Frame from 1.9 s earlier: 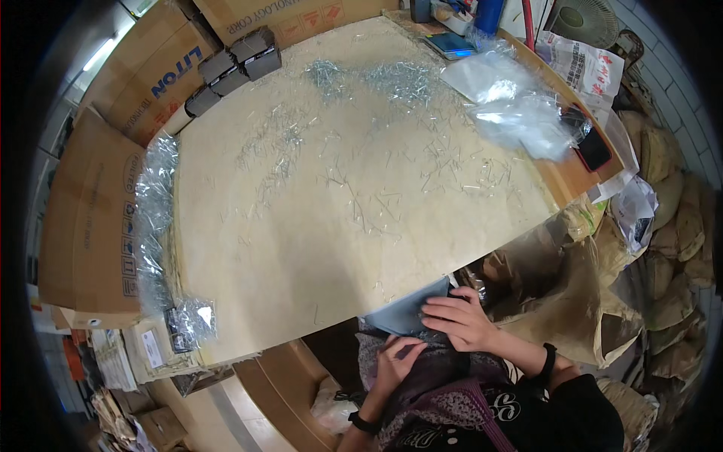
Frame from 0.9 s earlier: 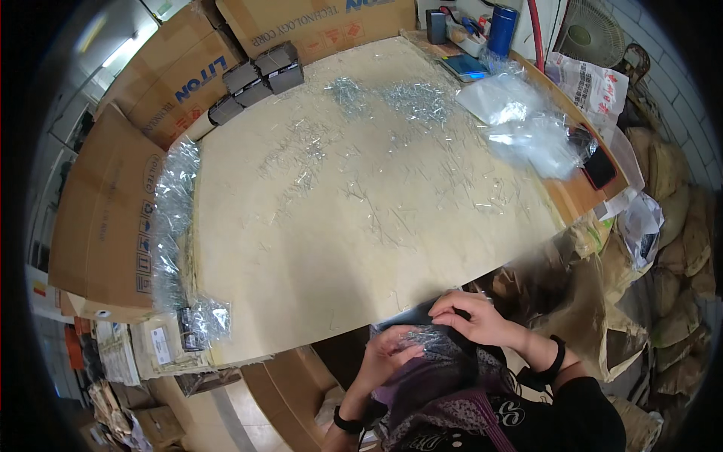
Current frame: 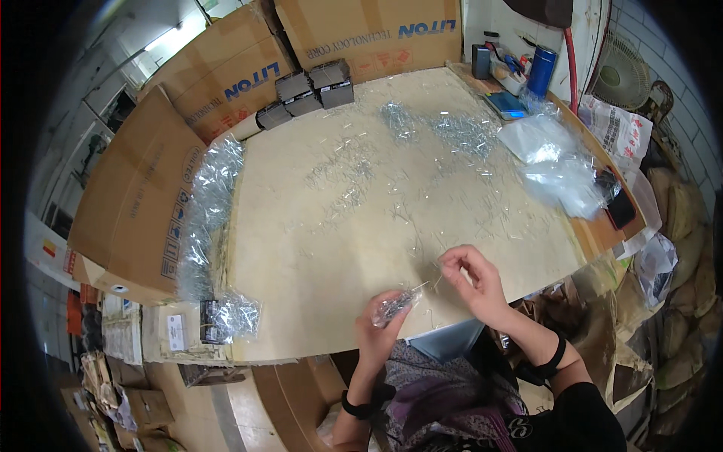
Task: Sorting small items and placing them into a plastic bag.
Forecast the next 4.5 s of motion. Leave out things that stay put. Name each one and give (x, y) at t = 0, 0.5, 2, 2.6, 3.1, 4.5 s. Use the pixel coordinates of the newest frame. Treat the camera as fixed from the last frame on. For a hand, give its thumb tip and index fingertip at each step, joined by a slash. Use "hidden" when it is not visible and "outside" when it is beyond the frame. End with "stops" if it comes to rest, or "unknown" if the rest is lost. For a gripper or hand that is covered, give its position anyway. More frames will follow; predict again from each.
small clear plastic bag: (394, 306) (375, 295) (241, 318) stops
small clear plastic bag: hidden hidden hidden hidden (535, 183) (448, 383)
left hand: (405, 308)/(398, 293) (390, 296)/(372, 275) (303, 320)/(280, 313) (395, 339)/(394, 326) (393, 337)/(393, 327) (440, 375)/(431, 369)
right hand: (446, 270)/(442, 260) (425, 280)/(417, 255) (543, 238)/(545, 224) (542, 231)/(544, 218) (539, 195)/(539, 191) (456, 372)/(465, 365)

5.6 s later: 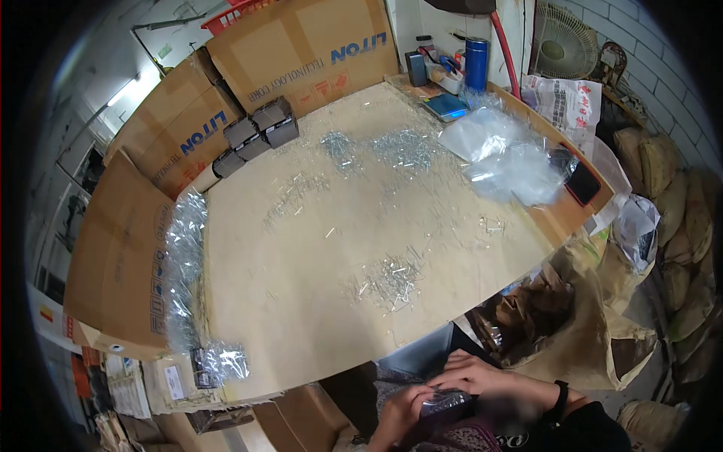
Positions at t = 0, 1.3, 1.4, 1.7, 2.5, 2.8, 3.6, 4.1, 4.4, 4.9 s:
small clear plastic bag: (444, 402) (443, 395) (443, 396) (448, 399) (449, 398) (441, 391) (444, 391) (443, 398) (439, 393) (379, 324)
small bunch of metal pins: (394, 281) (412, 329) (413, 333) (431, 367) (442, 379) hidden hidden hidden hidden hidden
left hand: (427, 396)/(428, 391) (435, 390)/(433, 385) (436, 391)/(433, 386) (438, 393)/(434, 388) (440, 392)/(436, 388) (431, 386)/(429, 384) (437, 387)/(433, 383) (435, 389)/(434, 386) (440, 397)/(436, 388) (389, 330)/(377, 308)
right hand: (443, 394)/(434, 388) (415, 380)/(395, 341) (420, 386)/(400, 350) (447, 351)/(431, 341) (462, 361)/(461, 352) (449, 377)/(443, 366) (453, 367)/(445, 362) (452, 392)/(447, 382) (460, 389)/(453, 387) (396, 324)/(386, 299)

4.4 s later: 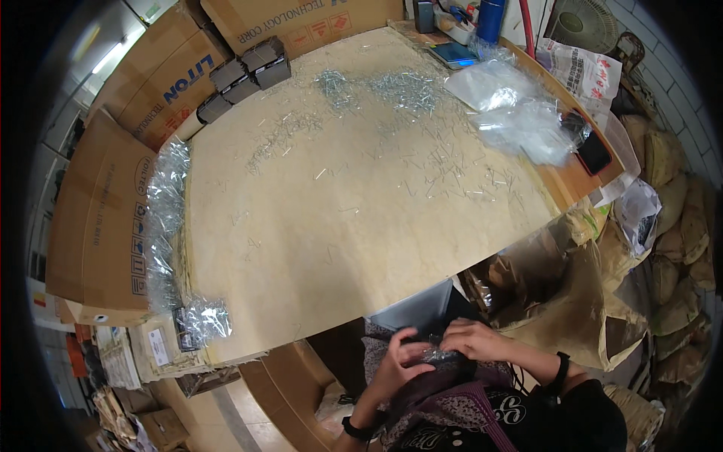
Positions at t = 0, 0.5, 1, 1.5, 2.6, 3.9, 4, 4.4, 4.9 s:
small clear plastic bag: (432, 355) (372, 278) (356, 283) (335, 281) (207, 314) stops
tangled pile of metal pins: (404, 90) (404, 90) (404, 90) (378, 108) (367, 165) (395, 51) (393, 51) (383, 110) (399, 89)
left hand: (432, 360)/(428, 349) (381, 283)/(370, 259) (373, 279)/(356, 260) (336, 280)/(314, 265) (296, 289)/(280, 270) (273, 71)/(280, 76) (277, 74)/(283, 79) (317, 164)/(316, 137) (270, 115)/(264, 107)
right hand: (452, 352)/(445, 350) (391, 278)/(382, 249) (366, 272)/(359, 269) (386, 155)/(378, 145) (374, 159)/(362, 147) (404, 42)/(407, 41) (404, 41)/(406, 40) (390, 118)/(393, 90) (397, 79)/(410, 56)

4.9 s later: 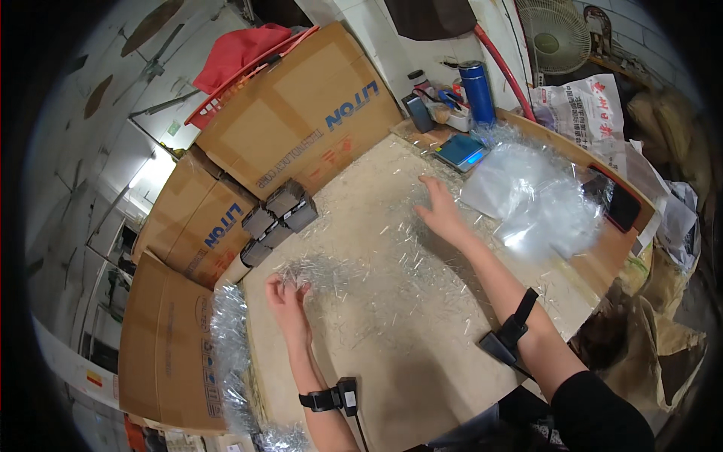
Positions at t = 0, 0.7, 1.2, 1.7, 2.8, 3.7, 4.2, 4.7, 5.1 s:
left hand: (303, 285)/(296, 278) (366, 309)/(349, 290) (329, 266)/(325, 265) (371, 269)/(356, 255) (350, 257)/(353, 256) (319, 317)/(298, 308) (415, 356)/(393, 325) (421, 391)/(391, 363) (382, 376)/(347, 359)
right hand: (410, 211)/(415, 182) (419, 249)/(413, 233) (372, 254)/(366, 236) (374, 241)/(377, 235) (364, 270)/(361, 252) (384, 241)/(390, 234) (425, 301)/(408, 270) (469, 317)/(456, 292) (521, 263)/(517, 253)

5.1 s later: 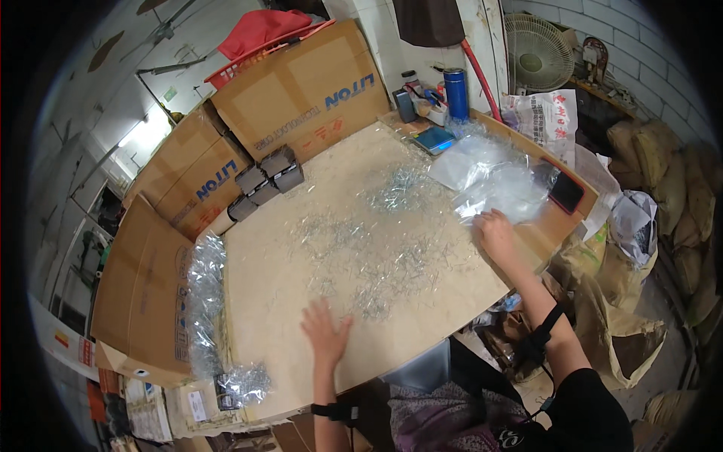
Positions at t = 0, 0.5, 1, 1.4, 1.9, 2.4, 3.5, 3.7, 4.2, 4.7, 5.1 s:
small clear plastic bag: (477, 211) (474, 245) (433, 384) (441, 399) (458, 410) (447, 409) (448, 409) (447, 408) (448, 408) (450, 402) (448, 398)
left hand: (347, 318)/(317, 300) (388, 326)/(369, 307) (426, 377)/(419, 369) (435, 393)/(433, 391) (443, 407)/(437, 411) (440, 403)/(438, 397) stops
right hand: (478, 230)/(476, 222) (479, 244)/(472, 238) (441, 370)/(442, 371) (446, 388)/(445, 382) (458, 390)/(465, 394) (439, 356)/(441, 350) (434, 358)/(412, 353) (419, 357)/(400, 347) (469, 367)/(457, 367) (462, 384)/(456, 376) (458, 400)/(449, 383)

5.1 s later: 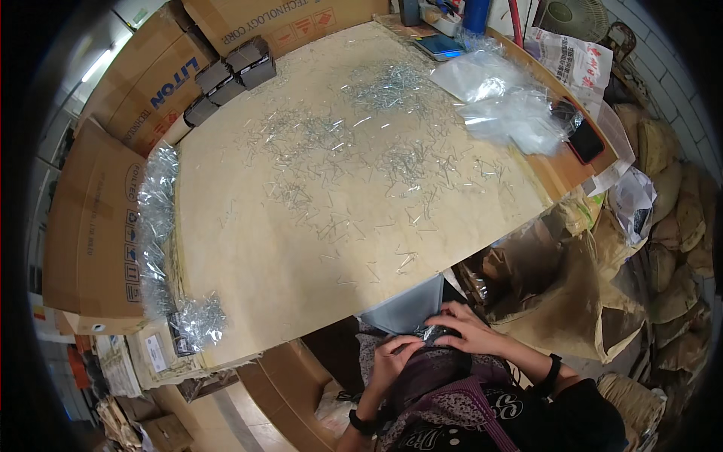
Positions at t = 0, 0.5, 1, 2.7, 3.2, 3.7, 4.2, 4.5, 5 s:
small clear plastic bag: (432, 344) (429, 355) (354, 328) (210, 320) stops
small clear plastic bag: hidden hidden hidden (424, 316) (433, 353) (427, 350) (429, 349) (431, 346) (428, 351)
left hand: (418, 345)/(419, 340) (415, 349)/(419, 339) (358, 329)/(350, 318) (408, 310)/(406, 304) (417, 354)/(409, 355) (416, 345)/(415, 335) (418, 343)/(416, 338) (420, 345)/(418, 339) (426, 351)/(421, 346)
right hand: (439, 343)/(430, 324) (438, 350)/(431, 343) (468, 239)/(464, 229) (428, 299)/(423, 285) (440, 340)/(448, 334) (418, 257)/(407, 234) (410, 250)/(394, 223) (363, 296)/(354, 255) (392, 321)/(386, 281)

